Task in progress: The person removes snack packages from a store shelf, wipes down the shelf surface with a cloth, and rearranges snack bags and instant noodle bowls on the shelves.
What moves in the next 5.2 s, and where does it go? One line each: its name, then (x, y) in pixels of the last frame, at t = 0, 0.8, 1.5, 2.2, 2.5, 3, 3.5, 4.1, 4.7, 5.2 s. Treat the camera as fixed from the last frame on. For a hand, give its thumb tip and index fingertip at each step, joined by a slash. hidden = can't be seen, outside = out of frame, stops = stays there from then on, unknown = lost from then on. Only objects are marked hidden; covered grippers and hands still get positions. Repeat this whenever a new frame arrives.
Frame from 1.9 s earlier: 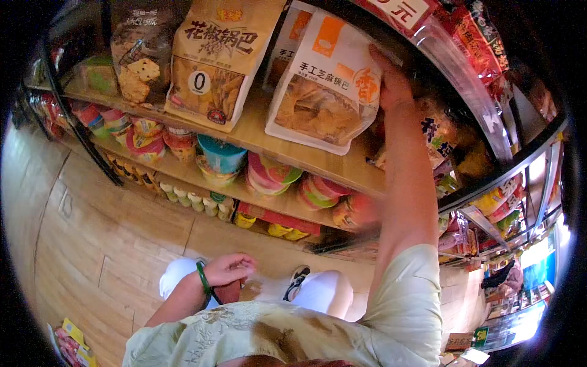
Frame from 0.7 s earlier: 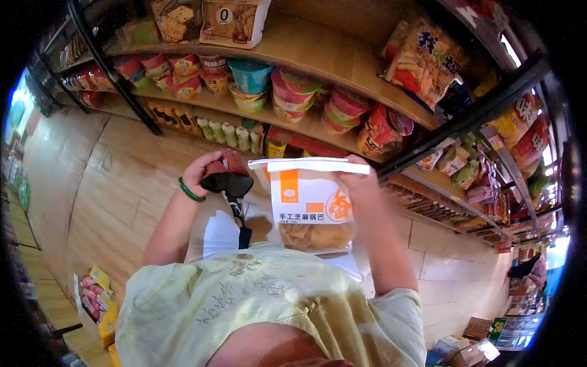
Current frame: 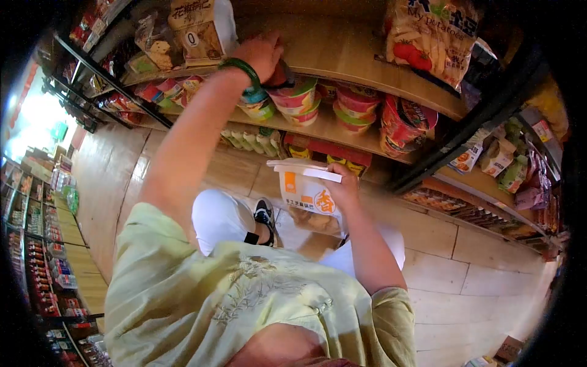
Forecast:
white and orange sesame rice-crust bags: (309, 195) (313, 202) (303, 200) (300, 200) (303, 199) (295, 185) (303, 175) (293, 185) (300, 187) (304, 194)
red-brown and gray cloth: (278, 72) (251, 65) (249, 65) (266, 65) (297, 56) (287, 35) (267, 25) (339, 29) (345, 35) (331, 69)
left hand: (277, 46)/(275, 34) (249, 59)/(254, 47) (253, 67)/(258, 53) (262, 71)/(268, 61) (312, 54)/(313, 49) (284, 18)/(282, 15) (276, 15)/(274, 14) (354, 38)/(355, 35) (360, 44)/(363, 39) (358, 88)/(353, 86)
right hand: (322, 179)/(326, 175) (327, 188)/(331, 182) (320, 189)/(323, 184) (317, 189)/(322, 183) (315, 192)/(320, 185) (310, 183)/(314, 175) (315, 181)/(320, 175) (307, 183)/(309, 175) (315, 185)/(316, 178) (315, 187)/(320, 182)

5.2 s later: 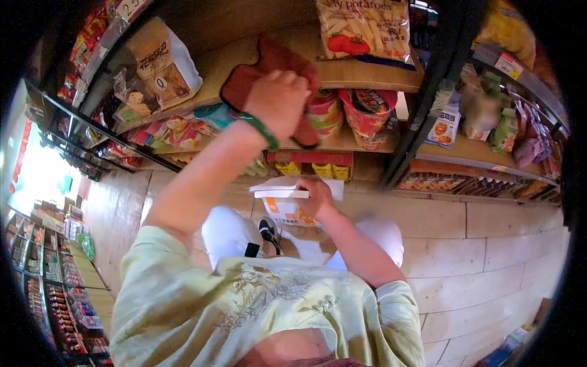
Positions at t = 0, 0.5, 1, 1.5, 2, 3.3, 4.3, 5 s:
white and orange sesame rice-crust bags: (288, 204) (291, 208) (288, 208) (310, 215) (290, 235) (219, 123) (189, 88) (240, 44)
red-brown and gray cloth: (272, 84) (286, 92) (306, 100) (222, 114) (193, 148) (247, 217) (269, 215) (270, 220)
left hand: (301, 94)/(297, 93) (288, 86)/(288, 80) (303, 89)/(306, 80) (215, 108)/(211, 99) (164, 151)/(177, 146) (242, 189)/(250, 190) (281, 194)/(287, 202) (274, 207)/(276, 210)
right hand: (298, 195)/(301, 189) (302, 204)/(305, 196) (291, 203)/(293, 195) (310, 206)/(315, 198) (302, 212)/(314, 208) (220, 41)/(248, 8) (182, 4)/outside outside

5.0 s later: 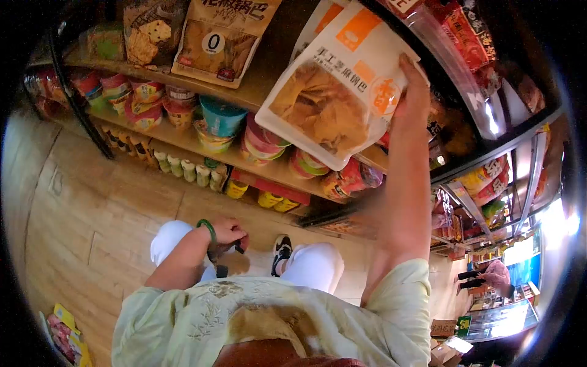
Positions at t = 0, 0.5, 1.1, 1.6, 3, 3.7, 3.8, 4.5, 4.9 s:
white and orange sesame rice-crust bags: (338, 87) (339, 72) (342, 71) (344, 71) (344, 68) (346, 62) (343, 67) (341, 66) (336, 58)
red-brown and gray cloth: (235, 245) (230, 251) (232, 250) (230, 251) (234, 251) (236, 253) (231, 253) (229, 258) (227, 259)
left hand: (245, 233)/(239, 234) (246, 240)/(237, 237) (246, 239)/(238, 236) (243, 240)/(236, 237) (243, 241)/(235, 237) (240, 243)/(235, 244) stops
right hand: (400, 58)/(396, 52) (392, 42)/(392, 36) (394, 56)/(384, 53) (360, 88)/(374, 83) (349, 90)/(356, 86) (364, 100)/(366, 100) (362, 106)/(371, 101) (366, 87)/(359, 83) (354, 75)/(348, 76)

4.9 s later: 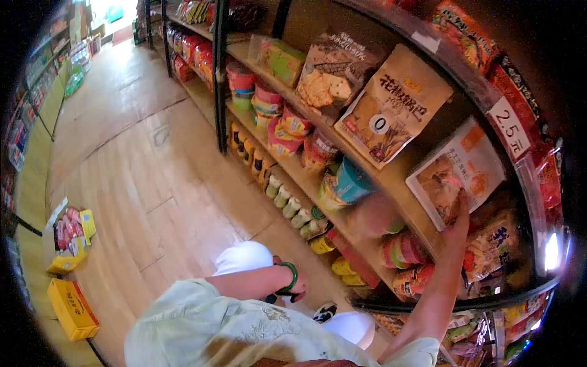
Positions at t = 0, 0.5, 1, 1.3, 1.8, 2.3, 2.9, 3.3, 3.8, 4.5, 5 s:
red-brown and gray cloth: (284, 295) (289, 290) (289, 291) (285, 292) (291, 293) (290, 292) (288, 293) (299, 287) (313, 305) (319, 302) (304, 316)
left hand: (304, 291)/(296, 290) (299, 288)/(294, 285) (302, 291)/(296, 284) (300, 290)/(294, 295) (304, 290)/(297, 283) (300, 291)/(294, 283) (298, 289)/(294, 285) (310, 284)/(306, 278) (317, 296)/(334, 290) (296, 269)/(300, 270) (312, 284)/(327, 285)
right hand: (464, 192)/(459, 190) (448, 210)/(464, 214) (473, 251)/(481, 249) (502, 269)/(498, 268) (501, 259)/(492, 250) (488, 259)/(500, 262) (456, 245)/(476, 230) (396, 284)/(401, 276) (318, 310)/(319, 300) (352, 317)/(354, 314) (313, 332)/(309, 322)

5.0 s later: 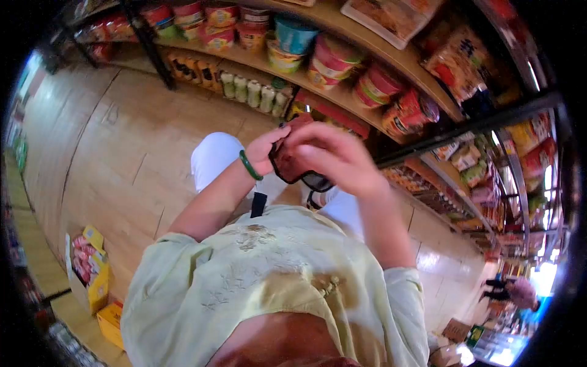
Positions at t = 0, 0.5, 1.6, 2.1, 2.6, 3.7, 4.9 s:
red-brown and gray cloth: (295, 156) (234, 104) (232, 107) (232, 109) (245, 109) (289, 136) (253, 105)
left hand: (292, 128)/(309, 126) (210, 86)/(230, 78) (211, 87)/(231, 83) (211, 89)/(231, 83) (227, 87)/(247, 84) (287, 112)/(294, 113) (231, 180)/(227, 179)
right hand: (305, 152)/(296, 146) outside/(453, 358) unknown

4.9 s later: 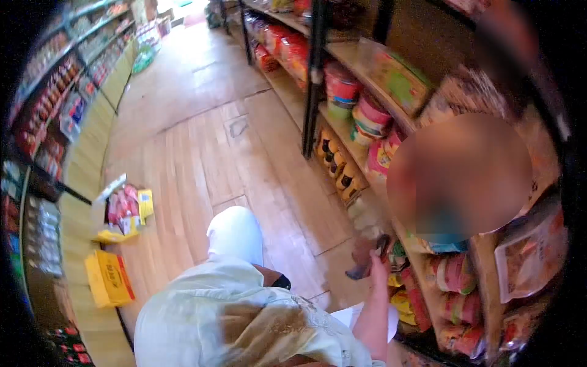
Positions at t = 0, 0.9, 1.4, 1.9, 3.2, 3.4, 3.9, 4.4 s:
red-brown and gray cloth: (367, 256) (362, 264) (371, 234) (345, 262) (323, 223) (320, 220) (326, 216) (321, 216)
left hand: (299, 299)/(296, 292) (296, 296)/(291, 293) (288, 281)/(285, 278) (315, 250)/(317, 255) (340, 207)/(345, 212) (339, 203)/(344, 210) (335, 203)/(335, 205) (334, 202)/(338, 202)
right hand: (372, 251)/(377, 246) (368, 254)/(360, 255) (375, 231)/(372, 225) (345, 255)/(342, 252) (357, 228)/(359, 220) (350, 226)/(354, 216) (385, 109)/(415, 107) (402, 93)/(435, 102)

